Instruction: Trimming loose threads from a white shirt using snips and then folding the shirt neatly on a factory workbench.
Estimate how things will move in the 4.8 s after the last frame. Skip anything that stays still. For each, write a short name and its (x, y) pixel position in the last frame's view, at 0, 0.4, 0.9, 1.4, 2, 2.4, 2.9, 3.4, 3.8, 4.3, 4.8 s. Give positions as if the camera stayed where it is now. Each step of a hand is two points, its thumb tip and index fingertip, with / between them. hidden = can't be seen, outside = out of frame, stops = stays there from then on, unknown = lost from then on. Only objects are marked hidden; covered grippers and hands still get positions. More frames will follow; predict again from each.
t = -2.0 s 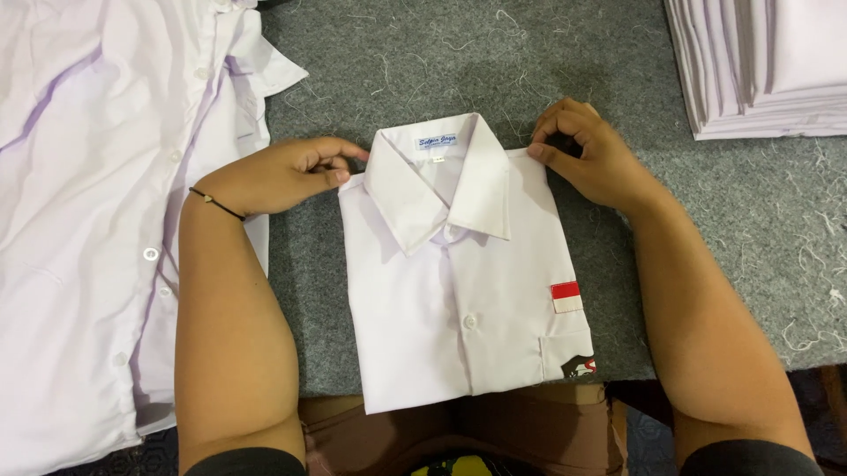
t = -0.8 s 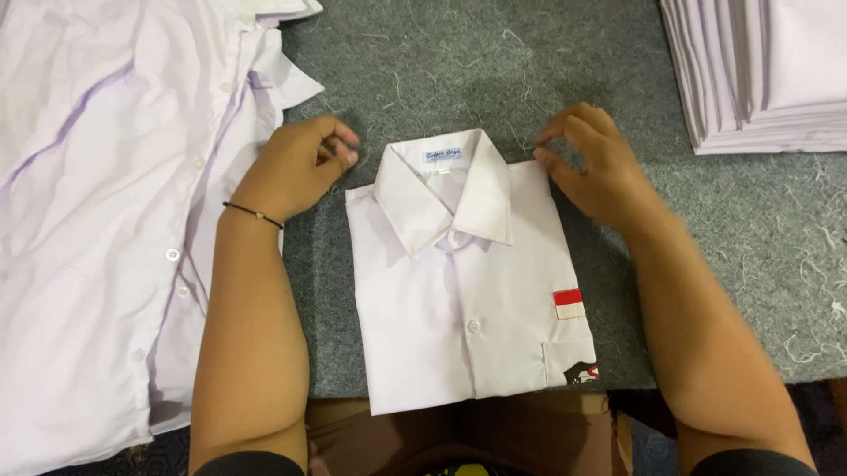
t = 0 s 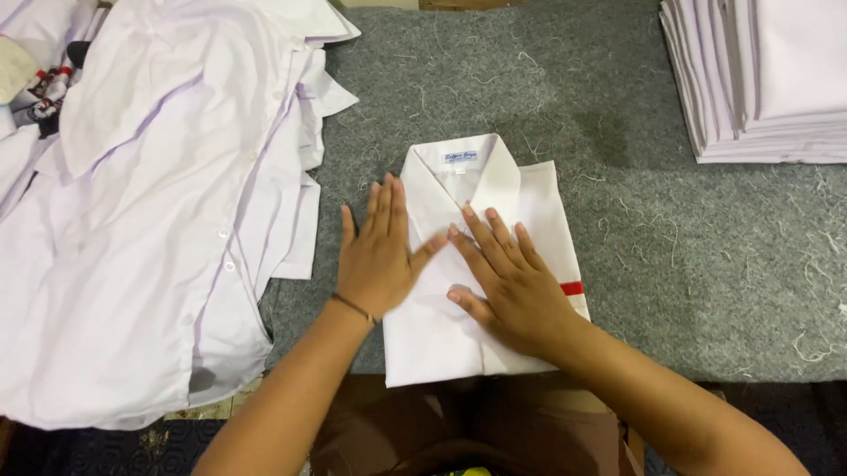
left hand: (446, 239)/(398, 183) (473, 273)/(438, 209) (502, 329)/(483, 258) (500, 329)/(483, 260) (498, 329)/(478, 263) (493, 331)/(478, 264) (491, 331)/(477, 263) (491, 328)/(478, 258) (493, 328)/(480, 258) (494, 327)/(482, 260) (463, 166)/(467, 141)
right hand: (448, 292)/(453, 231) (489, 327)/(511, 259) (529, 223)/(540, 185) (505, 265)/(524, 216) (460, 242)/(460, 192) (479, 175)/(470, 152) (447, 148)/(444, 145) (502, 87)/(503, 110) (455, 144)/(457, 148) (478, 121)/(477, 125) (490, 157)/(493, 137)

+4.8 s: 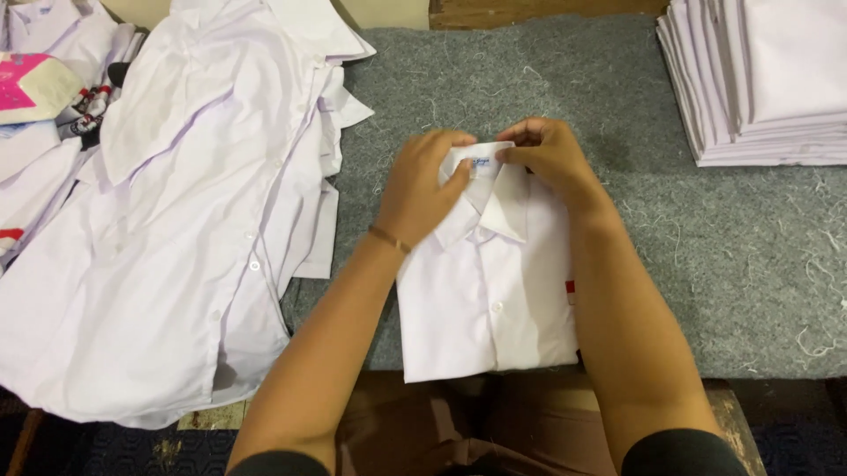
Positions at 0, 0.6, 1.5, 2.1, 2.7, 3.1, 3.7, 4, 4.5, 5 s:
left hand: (473, 169)/(477, 145) (489, 161)/(488, 150) (486, 155)/(487, 153) (435, 159)/(438, 154) (437, 159)/(436, 151) (424, 126)/(434, 132) (438, 163)/(434, 148) (431, 159)/(433, 150) (437, 157)/(433, 145) (435, 155)/(439, 140)
right hand: (498, 162)/(501, 143) (498, 162)/(500, 150) (503, 154)/(497, 151) (506, 153)/(501, 151) (507, 155)/(507, 148) (510, 141)/(511, 145) (505, 145)/(511, 152) (503, 142)/(510, 148) (501, 130)/(520, 146) (502, 131)/(520, 149)

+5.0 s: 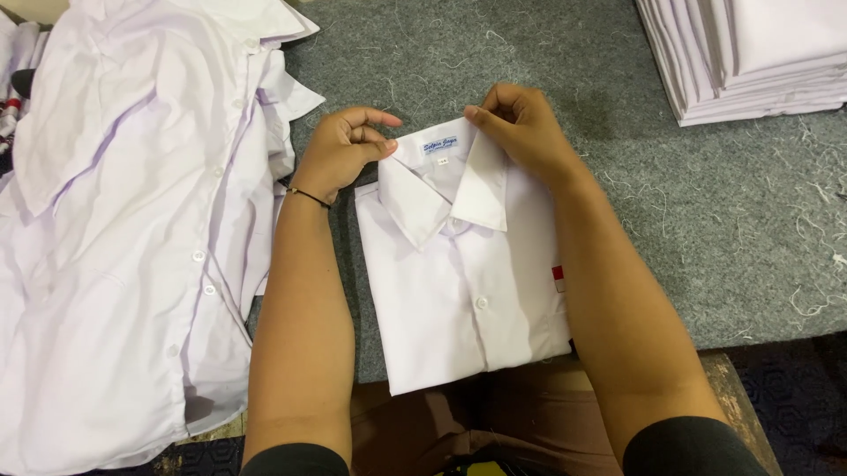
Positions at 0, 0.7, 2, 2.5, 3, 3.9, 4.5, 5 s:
left hand: (395, 144)/(399, 126) (412, 113)/(397, 151) (481, 173)/(473, 145) (484, 207)/(479, 161) (475, 201)/(471, 154) (471, 201)/(474, 169) (484, 216)/(469, 166) (449, 198)/(411, 152)
right hand: (465, 110)/(487, 128) (463, 113)/(478, 140) (458, 119)/(474, 128) (485, 86)/(481, 113) (492, 250)/(499, 198) (506, 184)/(511, 179) (488, 179)/(484, 142) (466, 262)/(476, 202)

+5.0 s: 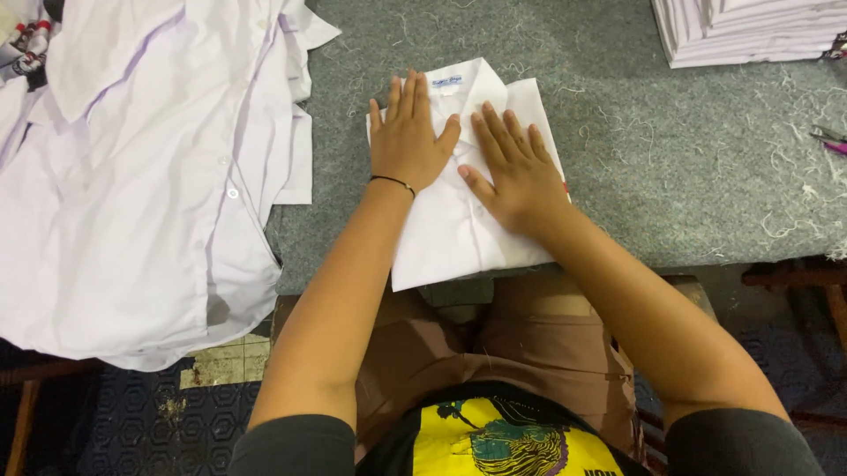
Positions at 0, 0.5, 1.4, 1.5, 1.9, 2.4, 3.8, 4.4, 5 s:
folded white shirt with flag patch: (468, 181) (470, 179) (473, 175) (474, 173) (475, 180) (475, 180) (473, 182) (524, 140) outside
left hand: (454, 117)/(420, 75) (438, 126)/(415, 83) (477, 249)/(468, 193) (477, 250)/(470, 198) (457, 297)/(476, 255) (480, 295)/(490, 246) (383, 199)/(366, 184) (421, 152)/(419, 145) outside
right hand: (467, 173)/(479, 117) (484, 197)/(495, 145) (473, 257)/(475, 192) (469, 266)/(471, 199) (502, 304)/(486, 259) (504, 308)/(494, 255) (551, 156)/(550, 153) (610, 110)/(591, 99) outside

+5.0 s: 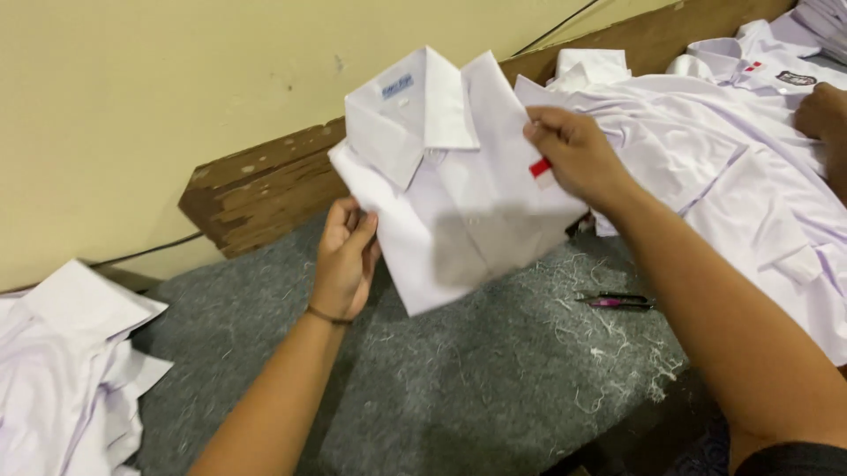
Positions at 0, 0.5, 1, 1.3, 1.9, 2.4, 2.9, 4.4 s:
folded white shirt with flag patch: (457, 178) (477, 148) (480, 148) (479, 151) (483, 155) (489, 159) stops
left hand: (372, 216)/(368, 207) (413, 167)/(409, 159) (419, 163)/(416, 158) (420, 171)/(418, 179) (433, 184)/(418, 179) (444, 159)/(425, 134) (440, 164)/(420, 140) (193, 474)/(200, 458)
right hand: (527, 127)/(512, 125) (539, 101)/(532, 105) (546, 115)/(545, 109) (472, 107)/(475, 77) (444, 158)/(449, 124) (457, 186)/(462, 130) (467, 200)/(467, 145) outside/(241, 442)

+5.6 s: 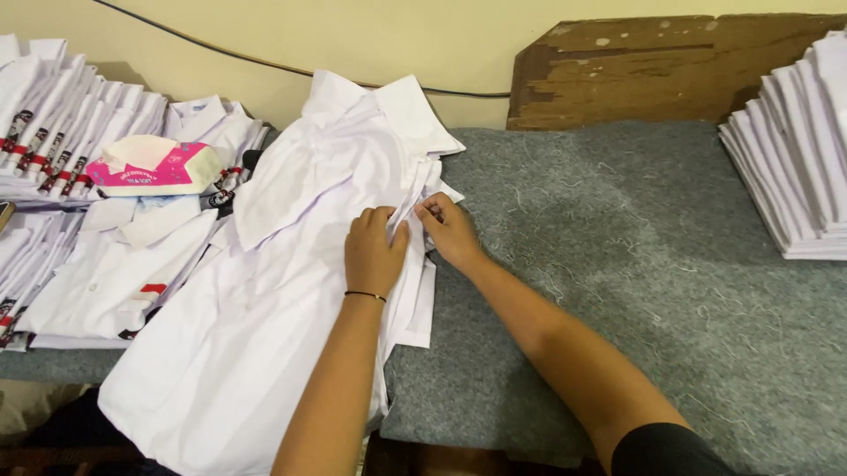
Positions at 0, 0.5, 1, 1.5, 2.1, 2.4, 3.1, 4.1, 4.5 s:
unfolded white collared shirt: (291, 278) (318, 265) (510, 256) (628, 285) (666, 291) (662, 289) (665, 295) (627, 260) (603, 266)
left hand: (403, 224)/(392, 215) (418, 221)/(416, 223) (640, 272)/(637, 261) (789, 307)/(770, 283) (660, 293)/(672, 281) (616, 276)/(619, 278) (635, 259)/(633, 228) (492, 206)/(488, 168) (449, 186)/(440, 164)
right hand: (419, 208)/(420, 211) (448, 196)/(430, 214) (629, 170)/(608, 185) (705, 183)/(680, 206) (747, 175)/(695, 185) (739, 178)/(699, 191) (643, 242)/(641, 255) (759, 212)/(752, 207) (774, 194)/(763, 193)

